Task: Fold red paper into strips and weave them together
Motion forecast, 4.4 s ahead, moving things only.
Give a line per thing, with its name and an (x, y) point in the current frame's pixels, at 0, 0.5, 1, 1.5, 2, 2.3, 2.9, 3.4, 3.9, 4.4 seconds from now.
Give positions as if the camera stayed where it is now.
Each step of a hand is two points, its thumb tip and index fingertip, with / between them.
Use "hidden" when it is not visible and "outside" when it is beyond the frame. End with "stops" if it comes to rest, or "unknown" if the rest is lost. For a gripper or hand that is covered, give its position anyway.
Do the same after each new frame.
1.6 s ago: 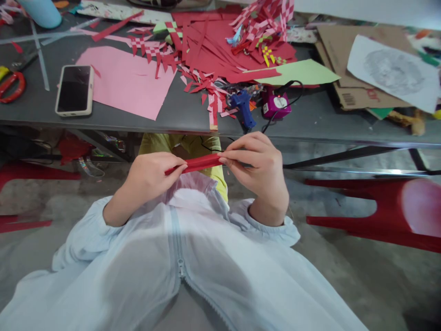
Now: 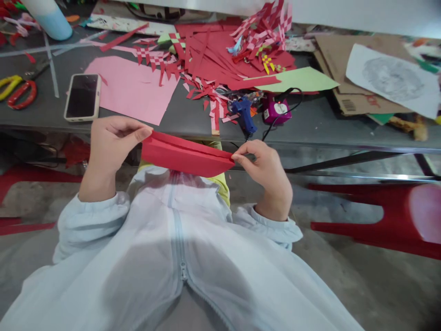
folded red paper sheet: (187, 156) (181, 152) (176, 152) (183, 163) (175, 173) stops
left hand: (153, 131)/(148, 132) (176, 113)/(172, 117) (181, 128)/(178, 112) (169, 130)/(170, 134) (171, 135)/(173, 140) (172, 134)/(173, 139) (169, 132)/(171, 140) (172, 138)/(173, 144) (169, 139)/(169, 144) (174, 143)/(170, 150)
right hand: (233, 156)/(236, 161) (187, 139)/(191, 127) (192, 125)/(184, 125) (185, 137)/(185, 140) (177, 140)/(181, 137) (171, 129)/(177, 132) (173, 130)/(176, 133) (174, 134)/(179, 136) (174, 139)/(178, 139) (174, 139)/(179, 140)

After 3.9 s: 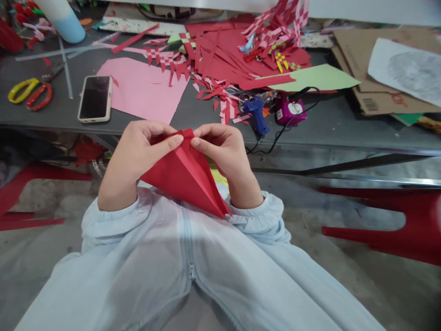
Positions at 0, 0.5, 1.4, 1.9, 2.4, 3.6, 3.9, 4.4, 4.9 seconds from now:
folded red paper sheet: (187, 175) (188, 175) (187, 147) (172, 146) (173, 163) (177, 158) stops
left hand: (182, 139)/(181, 145) (187, 144)/(183, 150) (141, 101)/(143, 123) (156, 121)/(159, 130) (159, 128)/(158, 128) (163, 125)/(161, 129) (165, 126)/(162, 127) (169, 133)/(165, 137) (170, 131)/(166, 135)
right hand: (189, 140)/(190, 139) (189, 140)/(191, 141) (197, 114)/(201, 120) (157, 116)/(168, 122) (155, 127)/(163, 131) (164, 128)/(171, 132) (163, 128)/(171, 132) (165, 132)/(172, 134) (168, 130)/(174, 133)

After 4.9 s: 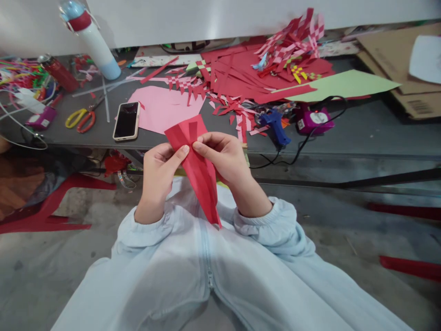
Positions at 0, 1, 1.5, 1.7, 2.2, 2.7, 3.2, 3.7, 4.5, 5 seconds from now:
folded red paper sheet: (198, 166) (199, 165) (197, 151) (198, 130) (191, 107) (186, 104) (183, 102) stops
thin red paper strip: hidden (194, 133) (192, 116) (192, 89) (179, 76) (176, 86) (175, 91) stops
left hand: (193, 146)/(189, 149) (193, 147)/(188, 150) (195, 126)/(191, 129) (194, 102)/(190, 104) (182, 88)/(179, 90) (177, 95)/(177, 101) (177, 98)/(177, 103) stops
right hand: (192, 145)/(195, 147) (192, 147)/(196, 149) (191, 131)/(198, 136) (190, 105)/(199, 113) (178, 90)/(186, 94) (173, 93)/(181, 101) (175, 99)/(181, 103) stops

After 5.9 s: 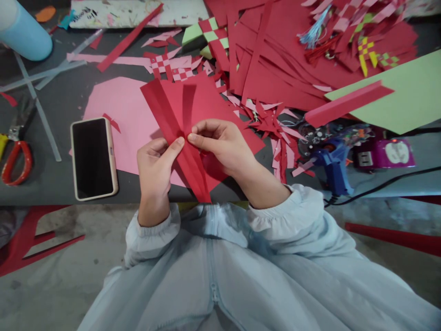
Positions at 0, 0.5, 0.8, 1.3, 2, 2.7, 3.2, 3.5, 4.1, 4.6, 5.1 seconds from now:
folded red paper sheet: (194, 127) (194, 124) (193, 122) (192, 121) (189, 119) (189, 116) (188, 115) (187, 112) (186, 111) (183, 105) (184, 105)
thin red paper strip: (187, 112) (179, 104) (181, 104) (175, 100) (172, 94) (171, 94) (173, 97) (171, 93) (172, 98) (172, 89) (174, 90)

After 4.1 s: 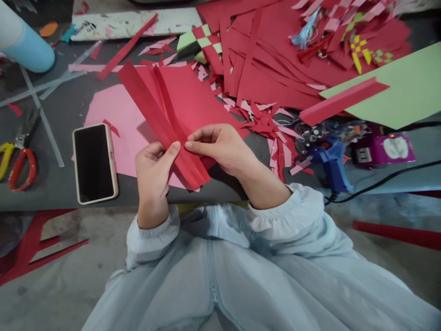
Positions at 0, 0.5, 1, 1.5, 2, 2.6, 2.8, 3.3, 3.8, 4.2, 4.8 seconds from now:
folded red paper sheet: (182, 115) (179, 110) (179, 109) (179, 111) (178, 104) (178, 106) (178, 106) (177, 102) (175, 98) (175, 97) (170, 99)
thin red paper strip: (167, 103) (167, 95) (169, 95) (169, 104) (173, 96) (178, 102) (178, 105) (176, 104) stops
left hand: (182, 142)/(179, 143) (183, 144)/(180, 145) (187, 145)/(183, 144) (184, 143)/(181, 142) (185, 144)/(181, 145) (190, 146)/(186, 146) (188, 146)/(185, 149) (185, 143)/(182, 144) (186, 144)/(182, 146) (189, 145)/(184, 148) (185, 143)/(181, 149)

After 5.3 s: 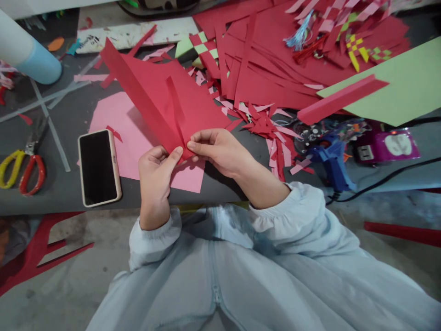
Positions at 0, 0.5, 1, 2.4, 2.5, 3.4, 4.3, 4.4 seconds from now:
folded red paper sheet: (170, 106) (170, 103) (169, 102) (114, 158) (108, 164) (105, 176) (159, 167) (167, 171)
thin red paper strip: (177, 111) (178, 109) (180, 109) (276, 39) (278, 9) (249, 2) (284, 45) (284, 45)
left hand: (187, 145)/(182, 150) (187, 147)/(182, 152) (185, 145)/(181, 150) (127, 190)/(125, 185) (123, 197)/(121, 190) (129, 208)/(132, 200) (201, 213)/(196, 208) (207, 212)/(204, 212)
right hand: (181, 148)/(190, 146) (179, 151)/(191, 148) (180, 147)/(190, 147) (258, 78)/(249, 93) (259, 47)/(248, 66) (259, 33)/(256, 59) (166, 128)/(183, 153) (144, 139)/(177, 161)

